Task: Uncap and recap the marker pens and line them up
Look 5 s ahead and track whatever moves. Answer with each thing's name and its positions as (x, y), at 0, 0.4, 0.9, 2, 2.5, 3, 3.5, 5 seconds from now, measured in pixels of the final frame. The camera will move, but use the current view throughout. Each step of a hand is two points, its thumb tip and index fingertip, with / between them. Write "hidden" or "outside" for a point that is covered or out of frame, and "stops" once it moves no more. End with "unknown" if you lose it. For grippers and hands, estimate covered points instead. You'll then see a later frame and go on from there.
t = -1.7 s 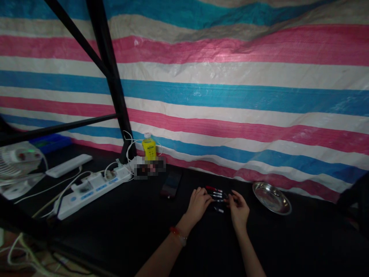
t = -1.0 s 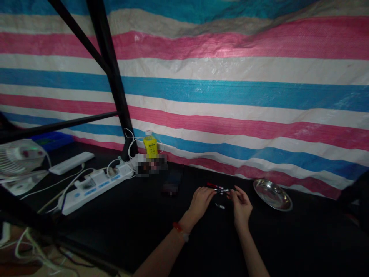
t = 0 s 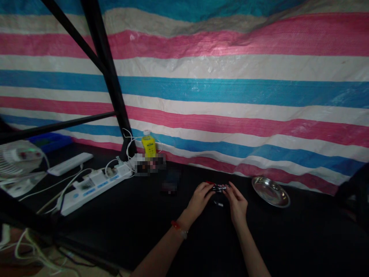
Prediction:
black marker pen: (217, 189) (216, 188) (211, 187) (217, 189) (216, 188) (213, 197) (217, 199) (217, 199)
left hand: (214, 192)/(216, 186) (214, 193)/(216, 190) (208, 189)/(208, 185) (212, 192)/(213, 191) (205, 188)/(207, 188) (213, 198)/(214, 195) (208, 190)/(211, 191) (217, 197)/(220, 197)
right hand: (227, 188)/(229, 182) (224, 189)/(225, 184) (236, 187)/(238, 189) (229, 188)/(233, 185) (229, 190)/(228, 189) (221, 194)/(220, 195) (231, 192)/(233, 192) (234, 194)/(234, 190)

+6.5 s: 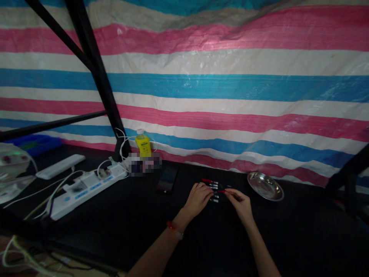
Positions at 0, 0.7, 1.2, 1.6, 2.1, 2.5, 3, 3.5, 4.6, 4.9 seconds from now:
right hand: (225, 193)/(225, 190) (220, 196)/(219, 192) (217, 195)/(218, 188) (229, 191)/(228, 189) (237, 197)/(237, 191) (241, 196)/(240, 194) (243, 197)/(243, 196) (220, 195)/(219, 193) (221, 192)/(223, 187) (226, 189)/(228, 186)

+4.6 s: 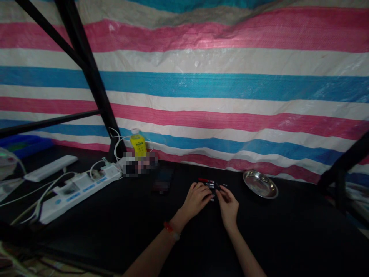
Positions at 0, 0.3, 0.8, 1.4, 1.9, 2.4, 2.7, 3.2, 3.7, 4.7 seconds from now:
left hand: (212, 196)/(213, 195) (204, 189)/(206, 189) (201, 187)/(203, 188) (201, 188)/(203, 189) (200, 189)/(203, 185) (201, 187)/(205, 181) (205, 189)/(208, 183) (205, 189)/(206, 188) (204, 188)/(205, 189) (193, 186)/(196, 185)
right hand: (217, 191)/(219, 186) (222, 188)/(223, 185) (216, 188)/(217, 186) (218, 186)/(219, 184) (217, 183)/(218, 181) (216, 184)/(216, 179) (214, 185)/(216, 178) (220, 184)/(222, 183) (221, 183)/(224, 184) (215, 188)/(216, 189)

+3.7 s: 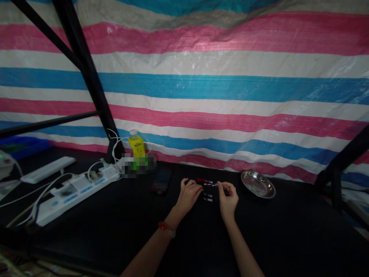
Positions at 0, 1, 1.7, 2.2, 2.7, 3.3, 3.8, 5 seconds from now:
left hand: (202, 189)/(203, 189) (191, 187)/(195, 186) (187, 184)/(193, 181) (190, 183)/(195, 179) (191, 183)/(195, 180) (193, 178)/(196, 178) (196, 177)/(198, 176) (198, 179)/(199, 179)
right hand: (220, 183)/(222, 184) (213, 188)/(214, 190) (233, 187)/(231, 186) (221, 190)/(224, 190) (224, 190)/(223, 188) (224, 190)/(224, 188) (223, 191)/(228, 194) (229, 188)/(230, 193)

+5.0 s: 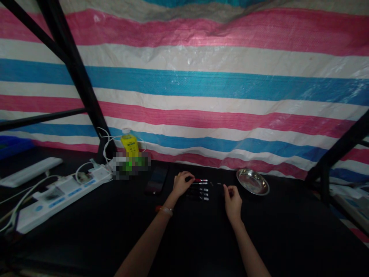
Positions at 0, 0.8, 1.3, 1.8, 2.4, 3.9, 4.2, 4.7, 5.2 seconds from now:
left hand: (194, 178)/(194, 178) (212, 188)/(215, 191) (215, 189)/(219, 190) (215, 192)/(220, 188) (216, 194)/(221, 192) (209, 183)/(209, 177) (196, 178)/(196, 177) (195, 177)/(196, 175) (202, 183)/(201, 181)
right hand: (225, 186)/(226, 191) (219, 191)/(220, 189) (221, 189)/(219, 191) (220, 188)/(217, 189) (224, 187)/(221, 192) (219, 186)/(221, 185) (221, 185)/(224, 184) (222, 185)/(225, 185) (225, 184)/(227, 183)

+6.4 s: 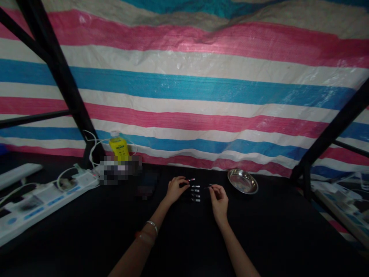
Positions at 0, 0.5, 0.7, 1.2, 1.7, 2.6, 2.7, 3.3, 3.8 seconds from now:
black marker pen: (191, 187) (191, 187) (192, 185) (200, 186) (203, 187) (203, 189) (202, 188) (197, 190) (193, 189)
left hand: (189, 185)/(189, 184) (188, 185)/(189, 184) (190, 185)/(190, 183) (197, 188)/(197, 184) (199, 190)/(199, 186) (201, 194)/(204, 188) (201, 194)/(204, 187) (200, 194)/(201, 191) (193, 188)/(195, 188)

